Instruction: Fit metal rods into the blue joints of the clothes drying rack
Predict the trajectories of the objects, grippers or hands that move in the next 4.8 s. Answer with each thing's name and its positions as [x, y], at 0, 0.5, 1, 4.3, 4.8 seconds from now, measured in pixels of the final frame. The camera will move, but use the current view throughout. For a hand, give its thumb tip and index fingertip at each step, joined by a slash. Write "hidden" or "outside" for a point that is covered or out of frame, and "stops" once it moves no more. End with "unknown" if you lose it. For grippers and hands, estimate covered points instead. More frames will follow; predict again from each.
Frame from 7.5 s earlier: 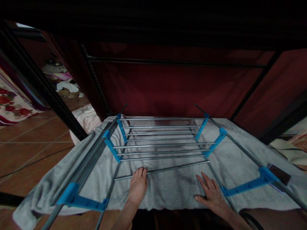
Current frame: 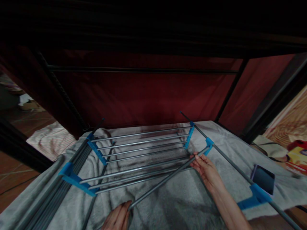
gray metal rod: [161, 184] [159, 182] [153, 179] [148, 161] [152, 159]

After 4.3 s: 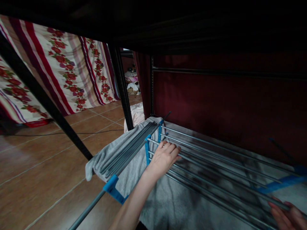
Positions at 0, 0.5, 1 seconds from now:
left hand: [180, 157]/[180, 150] [162, 144]/[164, 142] [166, 141]/[162, 141]

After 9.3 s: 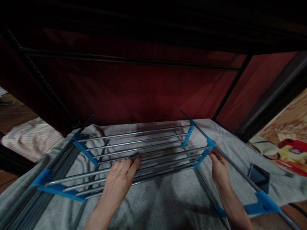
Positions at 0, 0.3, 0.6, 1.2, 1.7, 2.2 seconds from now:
left hand: [132, 166]/[140, 158] [131, 167]/[139, 158] [136, 165]/[140, 159] [137, 168]/[140, 156] [128, 169]/[126, 166] [129, 169]/[127, 165]

